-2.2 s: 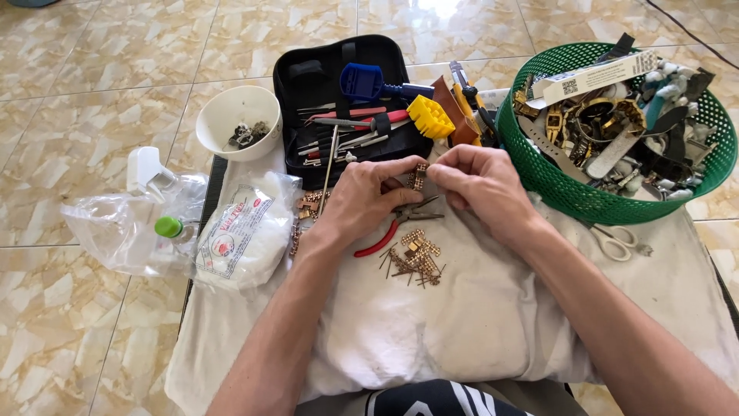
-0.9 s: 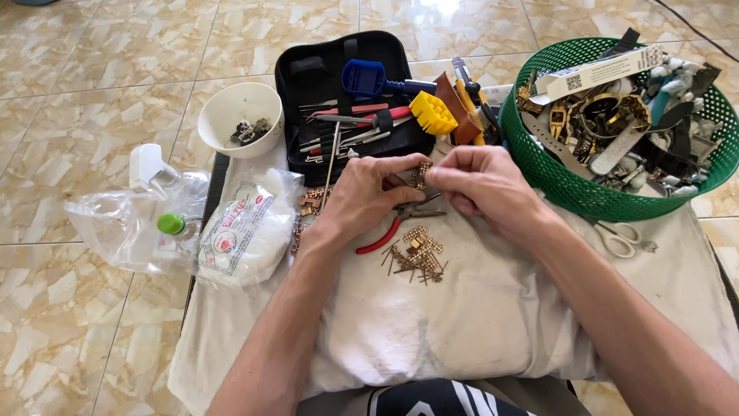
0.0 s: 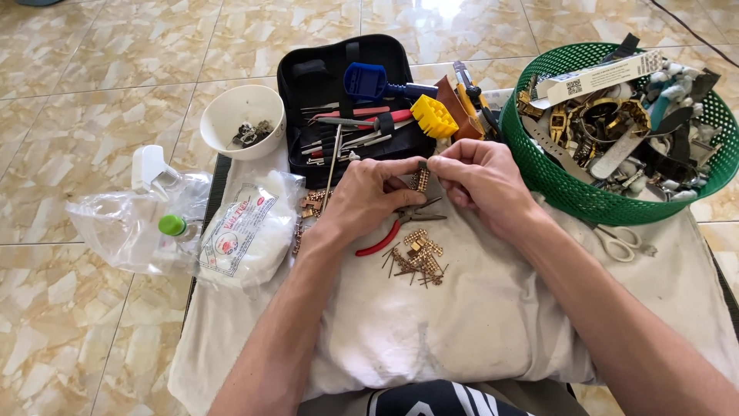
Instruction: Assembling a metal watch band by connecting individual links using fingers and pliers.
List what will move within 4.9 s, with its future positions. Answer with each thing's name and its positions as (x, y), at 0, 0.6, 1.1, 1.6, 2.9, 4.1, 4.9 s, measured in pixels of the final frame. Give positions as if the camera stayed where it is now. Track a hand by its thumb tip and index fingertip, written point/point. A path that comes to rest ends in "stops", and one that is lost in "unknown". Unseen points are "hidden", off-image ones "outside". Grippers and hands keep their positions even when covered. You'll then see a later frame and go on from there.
left hand: (424, 201)/(425, 156) (425, 202)/(427, 154) (424, 202)/(425, 157) (424, 203)/(425, 157) (424, 185)/(428, 169) stops

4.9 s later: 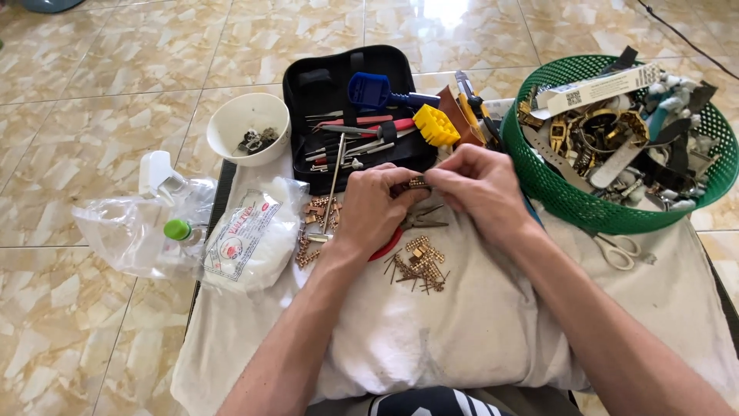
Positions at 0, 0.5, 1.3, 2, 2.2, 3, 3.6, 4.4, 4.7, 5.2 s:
right hand: (428, 174)/(434, 170) (424, 176)/(431, 169) (441, 169)/(448, 163) (437, 170)/(443, 166) (428, 174)/(435, 170) (437, 171)/(443, 166) (423, 175)/(430, 167) (442, 168)/(445, 167) (439, 179)/(441, 180) (442, 175)/(448, 170)

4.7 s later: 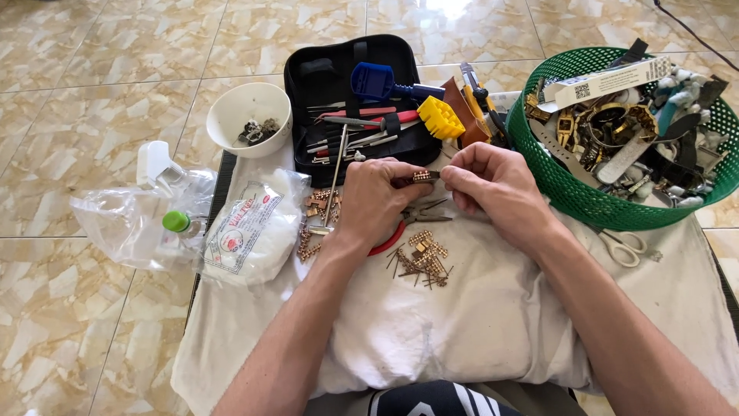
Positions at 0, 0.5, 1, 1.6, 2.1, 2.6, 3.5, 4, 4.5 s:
right hand: (445, 173)/(447, 173) (449, 168)/(455, 163) (441, 170)/(445, 164) (445, 172)/(448, 169) (441, 170)/(442, 168) (438, 174)/(439, 164) (426, 196)/(427, 187) (448, 182)/(446, 177) (446, 171)/(440, 168)

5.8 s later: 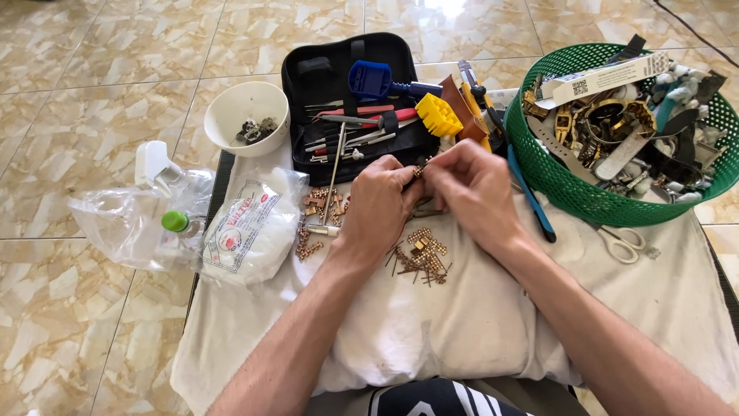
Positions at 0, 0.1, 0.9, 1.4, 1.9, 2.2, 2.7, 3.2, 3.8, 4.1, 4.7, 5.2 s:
small dark folded strip: (421, 162) (420, 163) (419, 162) (431, 155) (426, 159) (435, 155) (427, 158) (419, 162) (436, 157) (432, 160) (433, 169) (429, 167)
right hand: (430, 171)/(428, 163) (431, 172)/(427, 165) (428, 172)/(426, 165) (439, 161)/(436, 157) (434, 168)/(431, 162) (444, 164)/(440, 159) (436, 167)/(431, 160) (428, 171)/(421, 165) (443, 166)/(439, 156) (438, 167)/(435, 164) (438, 172)/(432, 174) (435, 173)/(434, 174)

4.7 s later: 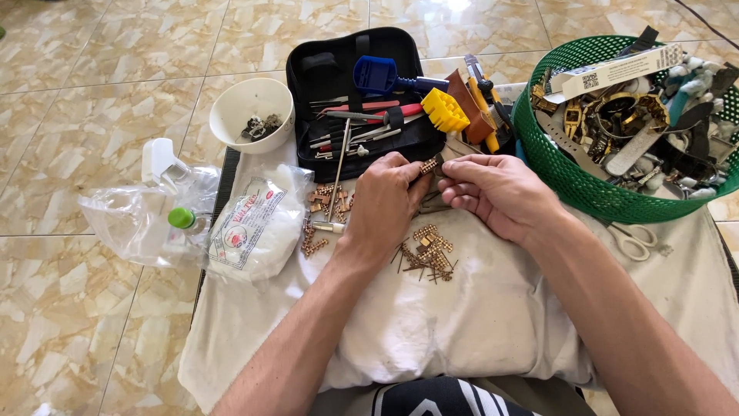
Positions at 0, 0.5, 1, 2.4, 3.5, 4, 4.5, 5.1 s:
right hand: (445, 169)/(438, 171) (441, 170)/(441, 171) (440, 179)/(434, 175) (440, 160)/(438, 177) (439, 154)/(437, 173) (444, 155)/(443, 173) (442, 163)/(440, 174) (442, 156)/(445, 172)

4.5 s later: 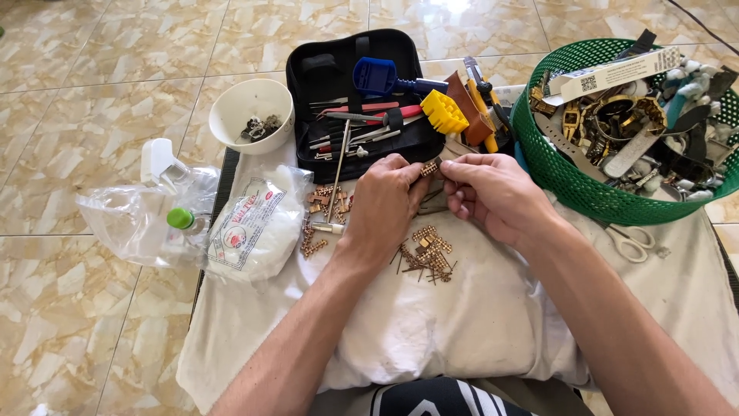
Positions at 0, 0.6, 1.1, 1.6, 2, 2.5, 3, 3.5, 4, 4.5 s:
rose-gold studded watch case: (427, 169) (427, 168) (426, 168) (427, 167) (429, 164) (411, 155) (414, 164) (412, 157) (412, 165) (414, 167)
small dark folded strip: (438, 169) hidden hidden hidden (420, 169) (461, 166) (455, 181) stops
metal tweezers with cotton tip: (462, 146) (462, 146) (462, 146) (462, 146) (462, 146) (462, 146) (467, 153) (468, 150) (470, 154) (472, 163)
left hand: (430, 182)/(424, 181) (433, 180)/(424, 183) (431, 180)/(425, 185) (432, 179)/(423, 185) (431, 179)/(420, 188) (420, 168)/(420, 169) (424, 178)/(418, 174) (421, 173)/(409, 166) (423, 175)/(399, 164) (410, 158)/(396, 134)
right hand: (440, 165)/(439, 175) (441, 157)/(444, 173) (442, 155)/(441, 172) (443, 154)/(439, 168) (430, 165)/(429, 180) (470, 165)/(468, 175) (477, 172)/(483, 163) (479, 172)/(487, 163) (482, 170)/(482, 152) (483, 173)/(476, 156)

